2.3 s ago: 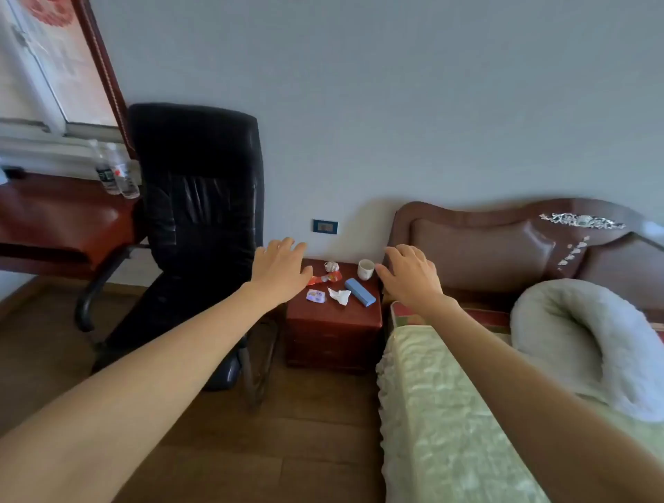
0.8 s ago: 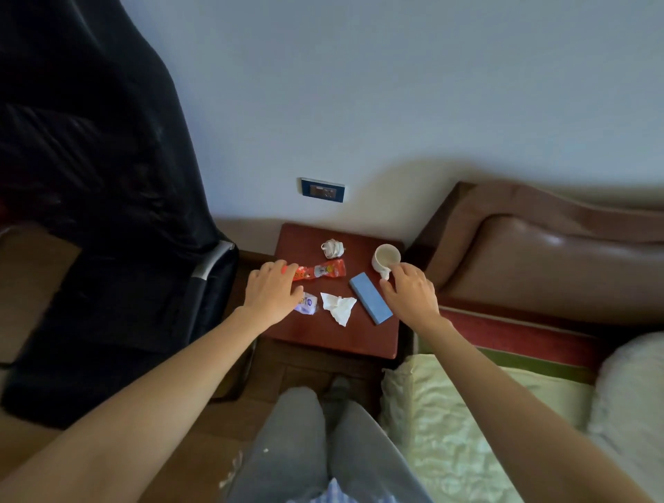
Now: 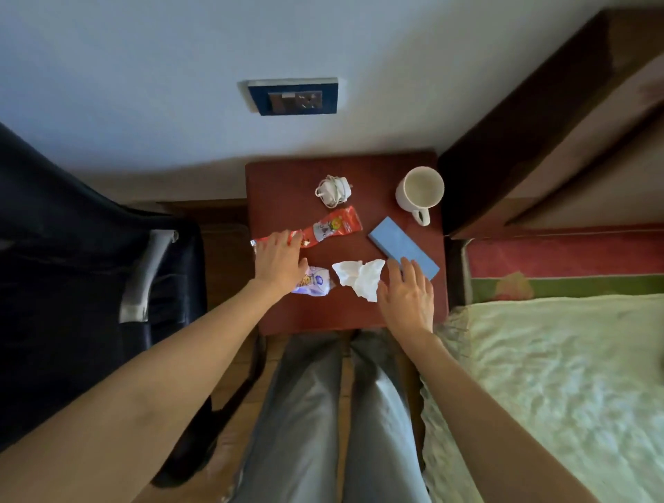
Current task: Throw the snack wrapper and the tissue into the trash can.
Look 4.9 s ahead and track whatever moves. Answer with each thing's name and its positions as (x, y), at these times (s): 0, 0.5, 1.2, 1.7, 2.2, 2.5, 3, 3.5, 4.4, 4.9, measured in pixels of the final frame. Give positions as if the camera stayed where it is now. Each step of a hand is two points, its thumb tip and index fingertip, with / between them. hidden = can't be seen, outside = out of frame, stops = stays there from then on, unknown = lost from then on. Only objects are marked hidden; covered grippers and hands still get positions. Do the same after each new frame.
red snack wrapper: (311, 234) (314, 233) (300, 249) (303, 250) (409, 294) outside outside outside outside outside
crumpled white tissue: (360, 278) (360, 278) (358, 276) (379, 272) (508, 403) outside outside outside outside outside
left hand: (306, 257)/(299, 233) (310, 248)/(310, 226) (299, 258)/(295, 242) (301, 261)/(298, 241) (395, 311)/(406, 281) outside/(552, 495) outside outside outside outside
right hand: (384, 289)/(393, 270) (372, 289)/(380, 272) (359, 289)/(364, 268) (375, 283)/(383, 279) (487, 408)/(519, 397) outside outside outside outside outside

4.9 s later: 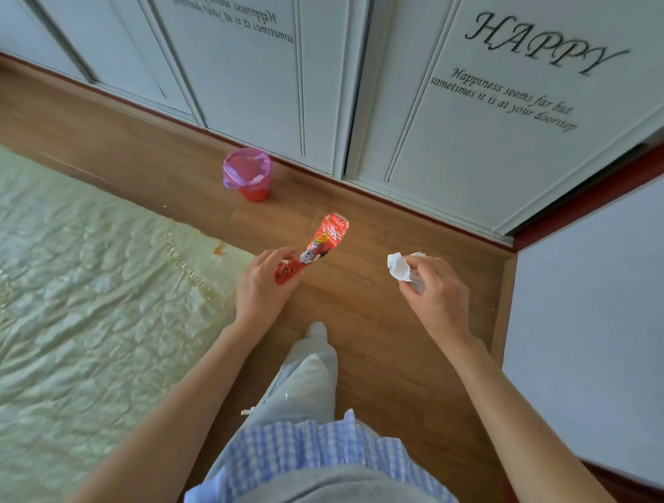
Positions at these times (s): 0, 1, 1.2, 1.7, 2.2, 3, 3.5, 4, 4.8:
red snack wrapper: (303, 260) (253, 112) (247, 117) (228, 124) (248, 159) (251, 173) stops
crumpled white tissue: (403, 268) (304, 72) (284, 75) (254, 96) (265, 135) (246, 158) (244, 164) stops
left hand: (303, 273)/(295, 252) (256, 105)/(244, 95) (249, 106)/(237, 101) (226, 113)/(218, 114) (245, 151)/(240, 153) (228, 155)/(223, 159) (223, 154)/(218, 156) (185, 92)/(174, 94) (180, 100)/(162, 113)
right hand: (405, 279)/(407, 264) (311, 69)/(303, 54) (292, 71)/(283, 61) (256, 92)/(252, 86) (263, 133)/(262, 129) (249, 153)/(244, 150) (243, 145)/(240, 141) (202, 73)/(198, 70) (176, 78)/(158, 81)

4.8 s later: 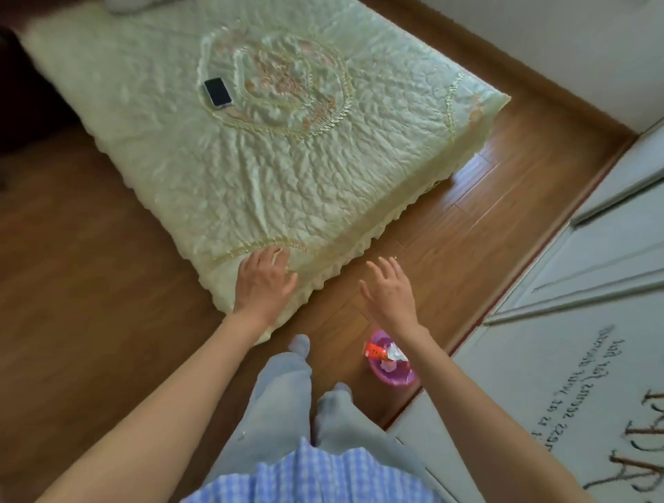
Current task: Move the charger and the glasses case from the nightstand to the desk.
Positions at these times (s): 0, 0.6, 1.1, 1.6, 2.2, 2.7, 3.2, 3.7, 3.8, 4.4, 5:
left hand: (294, 272)/(284, 249) (59, 326)/(29, 307) outside outside outside outside outside outside outside outside outside
right hand: (361, 280)/(371, 261) (181, 271)/(188, 240) outside outside outside outside outside outside outside outside outside

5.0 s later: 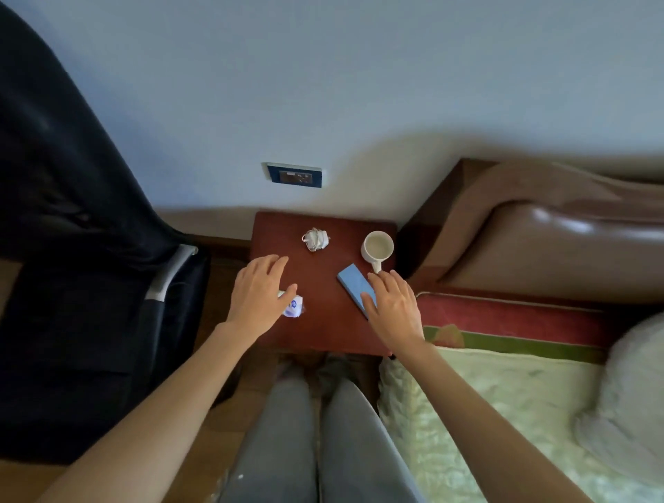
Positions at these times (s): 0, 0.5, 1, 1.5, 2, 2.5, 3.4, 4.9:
white charger with wrapped cable: (315, 240) (315, 240) (315, 240) (320, 243) (308, 251) (226, 321) outside outside
blue glasses case: (359, 289) (359, 289) (359, 289) (353, 293) (353, 292) (323, 299) outside outside
left hand: (293, 284)/(282, 259) (312, 265)/(312, 245) (311, 257)/(313, 234) (318, 254)/(323, 232) (311, 263)/(308, 242) (241, 330)/(220, 306) outside outside
right hand: (366, 298)/(375, 280) (352, 295)/(367, 279) (348, 301)/(370, 282) (343, 302)/(363, 285) (345, 304)/(362, 282) (323, 322)/(332, 286) outside outside

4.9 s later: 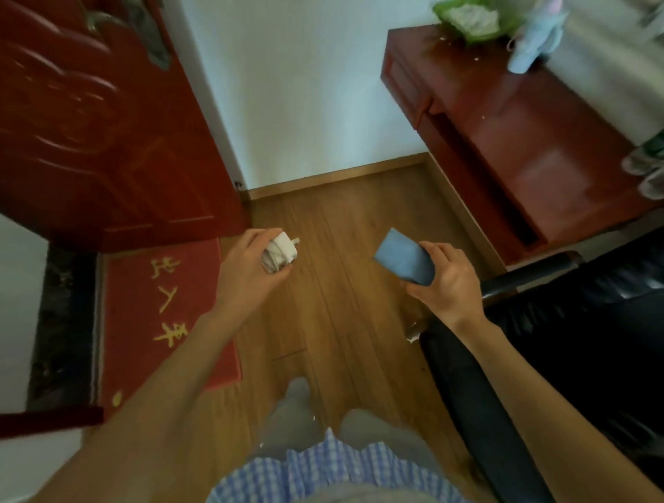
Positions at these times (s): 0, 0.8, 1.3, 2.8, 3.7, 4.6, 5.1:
white charger with wrapped cable: (278, 253) (364, 85) (411, 59) (514, 66) (514, 71) (572, 114) (602, 126)
blue glasses case: (410, 259) (455, 131) (484, 101) (564, 91) stops
left hand: (292, 265)/(281, 231) (368, 96)/(371, 69) (412, 69)/(418, 48) (512, 72)/(522, 60) (512, 76)/(522, 66) (566, 117)/(581, 109) (597, 129)/(612, 122)
right hand: (405, 284)/(425, 244) (444, 148)/(472, 121) (471, 113)/(499, 92) (554, 99)/(572, 86) (563, 98)/(582, 95) (571, 148)/(596, 157) (569, 150)/(594, 158)

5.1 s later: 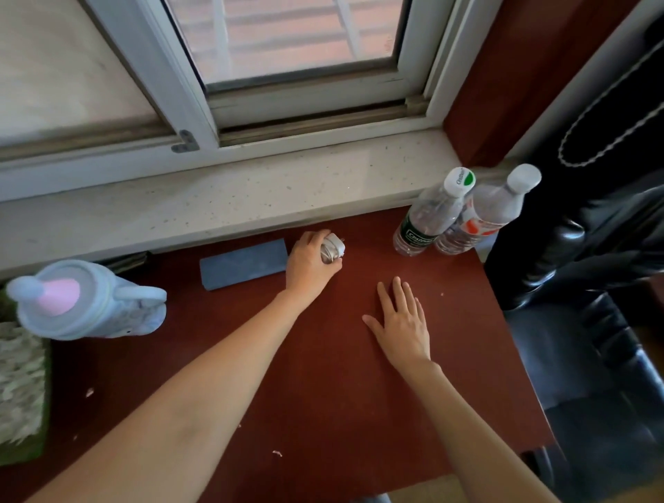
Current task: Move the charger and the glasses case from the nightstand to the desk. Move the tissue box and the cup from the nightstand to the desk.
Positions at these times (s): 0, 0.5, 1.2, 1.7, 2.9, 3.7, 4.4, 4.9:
left hand: (340, 262)/(329, 235) (343, 262)/(332, 230) (305, 320)/(305, 291) (378, 433)/(390, 395) outside outside outside outside
right hand: (367, 313)/(384, 283) (367, 313)/(384, 282) (385, 347)/(409, 320) outside outside outside outside outside

